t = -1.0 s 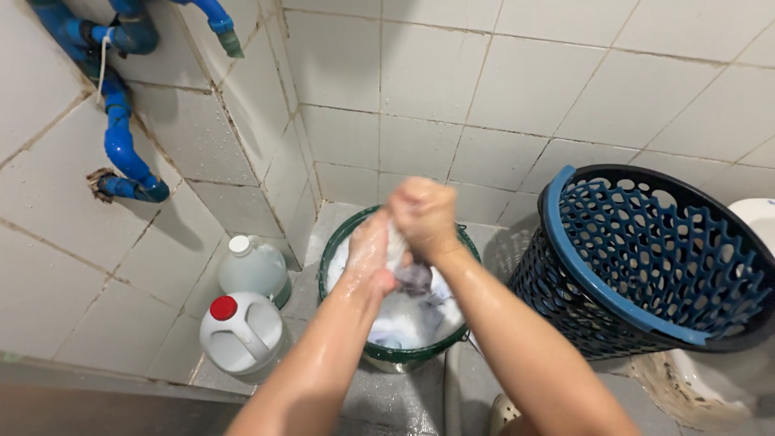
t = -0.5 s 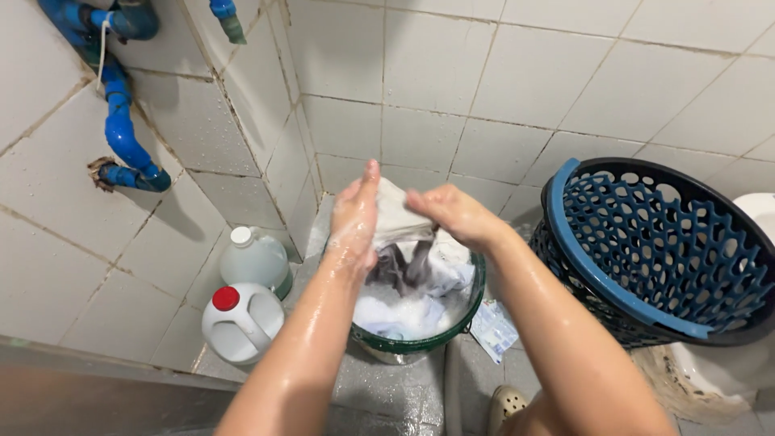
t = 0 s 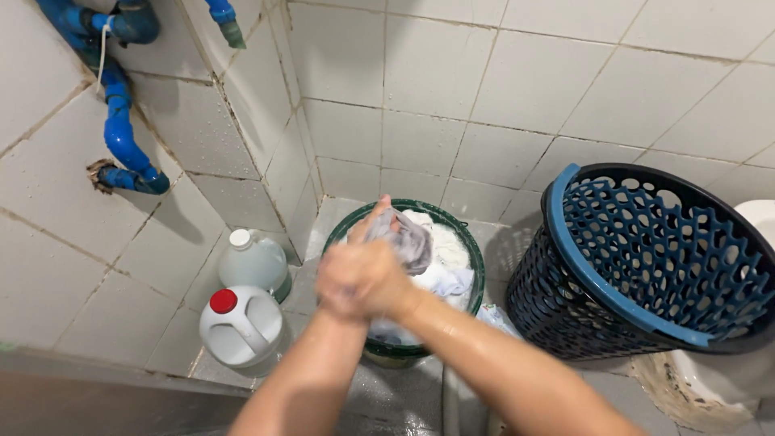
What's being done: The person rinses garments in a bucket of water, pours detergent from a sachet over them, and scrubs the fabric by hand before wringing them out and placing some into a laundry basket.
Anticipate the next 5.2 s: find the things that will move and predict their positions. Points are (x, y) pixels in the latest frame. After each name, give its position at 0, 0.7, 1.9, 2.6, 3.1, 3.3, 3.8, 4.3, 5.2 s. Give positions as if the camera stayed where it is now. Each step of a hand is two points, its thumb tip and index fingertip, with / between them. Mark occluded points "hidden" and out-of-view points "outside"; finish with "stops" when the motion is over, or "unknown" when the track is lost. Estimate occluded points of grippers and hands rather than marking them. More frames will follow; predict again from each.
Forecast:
gray and white garment: (400, 242) (408, 217) (398, 236) (402, 255) (402, 265) (419, 240) (401, 233) (387, 279) (407, 257)
left hand: (368, 217)/(393, 204) (325, 147)/(345, 142) (374, 209)/(388, 211) (381, 195)/(395, 201) (396, 196)/(412, 209) (406, 185)/(423, 194) (380, 193)/(385, 187) (374, 196)/(397, 204) (389, 209)/(401, 212)
right hand: (355, 239)/(360, 239) (461, 197)/(460, 204) (372, 222)/(370, 226) (378, 201)/(388, 212) (396, 196)/(401, 198) (425, 165)/(430, 172) (419, 169)/(407, 185) (381, 194)/(384, 187) (388, 174)/(396, 186)

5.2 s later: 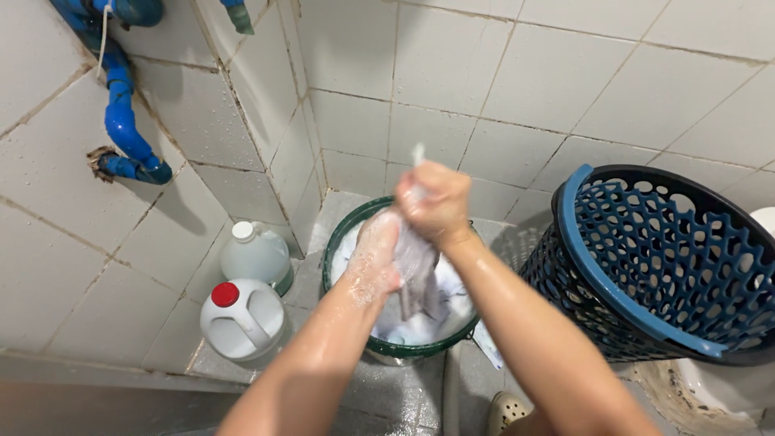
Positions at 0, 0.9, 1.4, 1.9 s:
gray and white garment: (415, 257) (409, 244) (396, 241) (398, 243)
left hand: (397, 207)/(409, 209) (377, 194)/(397, 197) (375, 184)/(389, 197) (359, 214)/(378, 207)
right hand: (399, 171)/(406, 184) (346, 254)/(343, 256) (399, 192)/(405, 194) (344, 249)/(352, 242)

